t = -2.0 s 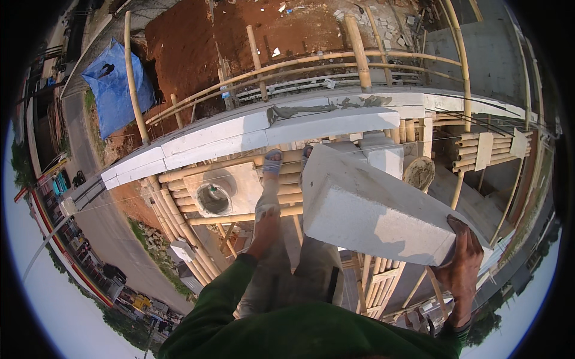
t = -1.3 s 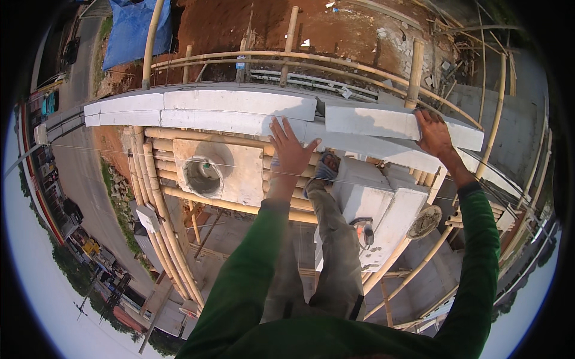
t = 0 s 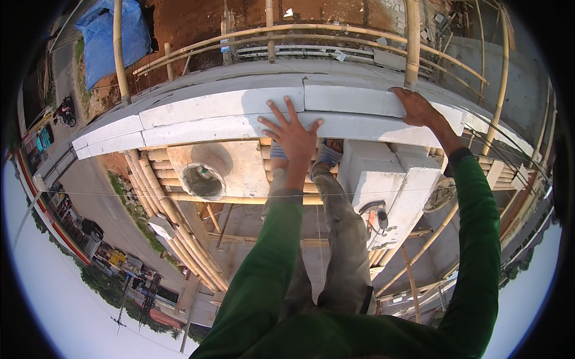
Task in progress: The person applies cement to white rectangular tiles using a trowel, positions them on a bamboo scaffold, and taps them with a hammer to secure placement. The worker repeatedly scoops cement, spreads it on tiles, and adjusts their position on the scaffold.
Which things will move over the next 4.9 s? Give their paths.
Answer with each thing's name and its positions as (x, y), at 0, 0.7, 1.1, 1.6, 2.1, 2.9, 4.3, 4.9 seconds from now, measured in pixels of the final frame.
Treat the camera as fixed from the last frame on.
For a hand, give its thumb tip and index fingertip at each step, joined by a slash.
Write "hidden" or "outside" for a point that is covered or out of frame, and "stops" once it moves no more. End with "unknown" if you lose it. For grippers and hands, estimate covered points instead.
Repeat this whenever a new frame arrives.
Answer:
long white concrete block: (377, 101) (342, 90) (343, 80) (348, 74) (345, 72) (365, 85) stops
orange-handled claw hammer: (373, 215) (373, 215) (373, 215) (373, 215) (373, 215) (371, 215) (411, 147) (464, 115)
left hand: (321, 122)/(286, 98) (312, 118)/(276, 94) (308, 114)/(302, 73) (304, 110)/(301, 74) (306, 110)/(302, 73) (308, 113)/(305, 77) (307, 113)/(303, 77) (301, 114)/(296, 78)
right hand: (402, 116)/(393, 90) (387, 103)/(387, 93) (384, 88)/(382, 85) (434, 189)/(447, 188) (359, 229)/(371, 230) (360, 220)/(368, 218) (387, 145)/(385, 154) (444, 113)/(445, 121)

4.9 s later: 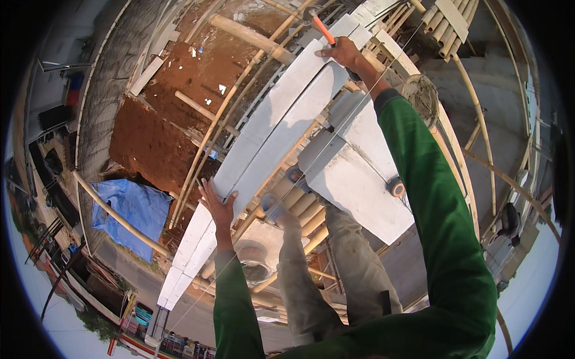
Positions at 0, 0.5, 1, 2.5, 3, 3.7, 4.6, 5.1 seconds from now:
orange-handled claw hammer: (323, 31) (324, 28) (318, 31) (291, 131) (293, 130) (315, 108) (285, 165) (288, 158)
right hand: (318, 53)/(333, 52) (320, 56)/(336, 50) (315, 57)/(332, 50) (300, 144)/(308, 146) (301, 142)/(307, 146) (319, 123)/(318, 131) (287, 178)/(296, 178) (293, 168)/(302, 175)

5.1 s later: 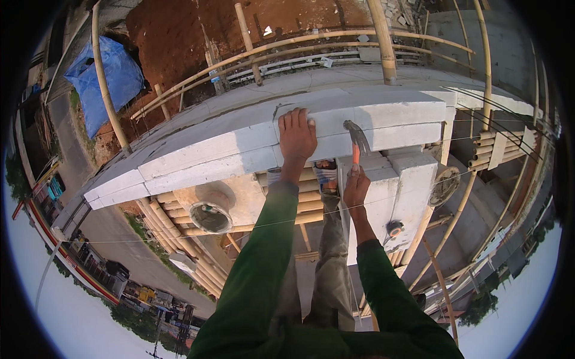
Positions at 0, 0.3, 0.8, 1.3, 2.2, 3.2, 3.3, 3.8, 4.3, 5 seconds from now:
orange-handled claw hammer: (356, 153) (389, 144) (407, 136) (409, 141) (460, 145) (379, 218) stops
left hand: (312, 123)/(304, 109) (310, 122)/(302, 109) (306, 120)/(298, 108) (305, 118)/(296, 106) (302, 118)/(291, 106) (272, 272)/(270, 256) (257, 268)/(259, 254) (187, 247)/(189, 239) (191, 239)/(192, 225) (199, 242)/(196, 236)
right hand: (357, 165)/(351, 173) (386, 159)/(373, 170) (404, 148)/(391, 152) (406, 154)/(391, 159) (450, 152)/(447, 159) (351, 235)/(355, 230) (334, 250)/(338, 245) (351, 279)/(350, 272) (313, 270)/(311, 270) (323, 254)/(325, 253)

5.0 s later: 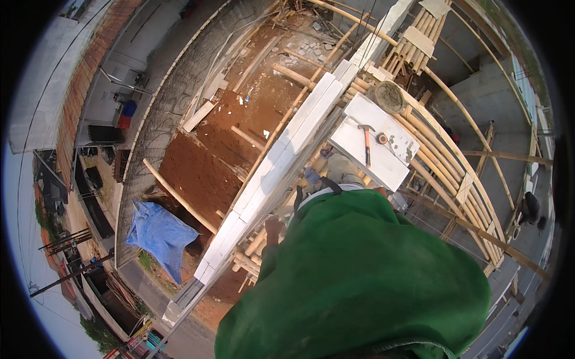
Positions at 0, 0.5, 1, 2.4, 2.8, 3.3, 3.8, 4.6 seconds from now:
small white block piece: hidden hidden hidden hidden hidden (359, 274) (346, 250) (406, 150)
left hand: (281, 221)/(279, 220) (288, 212)/(287, 209) (272, 171)/(273, 170) (387, 236)/(387, 236) (373, 239)/(370, 234) (374, 246)/(368, 236) (359, 246)/(348, 247) (327, 163)/(336, 154)
right hand: (366, 193)/(368, 193) (364, 180)/(366, 182) (356, 212)/(354, 215) (346, 273)/(347, 265) (338, 266)/(338, 260) (325, 270)/(325, 263) (343, 262)/(345, 251) (398, 152)/(398, 151)

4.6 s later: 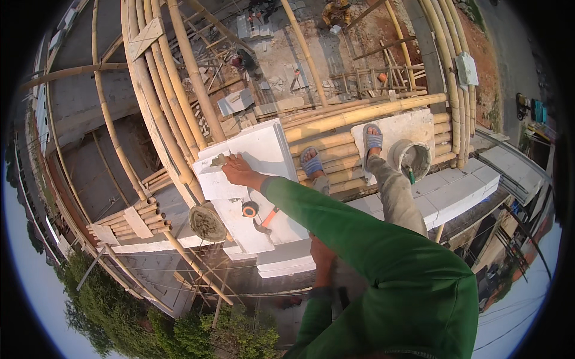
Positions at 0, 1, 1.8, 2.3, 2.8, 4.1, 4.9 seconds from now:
small white block piece: hidden hidden (474, 117) (338, 185) (265, 156) (260, 168) (260, 168)
left hand: (339, 239)/(318, 229) (363, 86)/(354, 90) (440, 88)/(438, 86) (296, 197)/(303, 190) (264, 192)/(248, 202) (312, 238)/(307, 237) (330, 233)/(316, 237)
right hand: (231, 175)/(229, 171) (417, 97)/(407, 100) (481, 122)/(459, 110) (359, 173)/(356, 162) (295, 159)/(299, 149) (331, 172)/(336, 167) (345, 206)/(368, 192)

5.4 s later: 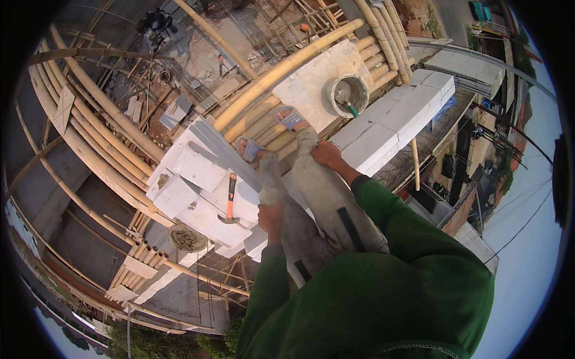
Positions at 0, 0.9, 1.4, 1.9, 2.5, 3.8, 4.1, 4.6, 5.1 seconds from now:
white mortar bucket: (347, 95) (342, 92) (299, 101) (222, 259) (269, 280) (291, 272) (295, 264) (300, 260) (284, 269)
green-handled trowel: (351, 109) (351, 109) (351, 109) (351, 109) (271, 176) (241, 157) (255, 125) (304, 147) (278, 161)
left hand: (277, 200)/(265, 209) (306, 193)/(287, 202) (298, 189)/(287, 189) (275, 238)/(256, 240) (307, 276)/(304, 280) (322, 274)/(298, 277) (329, 270)/(308, 270) (345, 266)/(329, 265) (329, 275)/(314, 273)
right hand: (312, 150)/(319, 149) (358, 87)/(352, 90) (313, 97)/(314, 107) (212, 269)/(225, 272) (304, 280)/(285, 265) (272, 244)/(265, 244) (279, 200)/(278, 197) (330, 268)/(329, 267) (295, 289)/(311, 291)

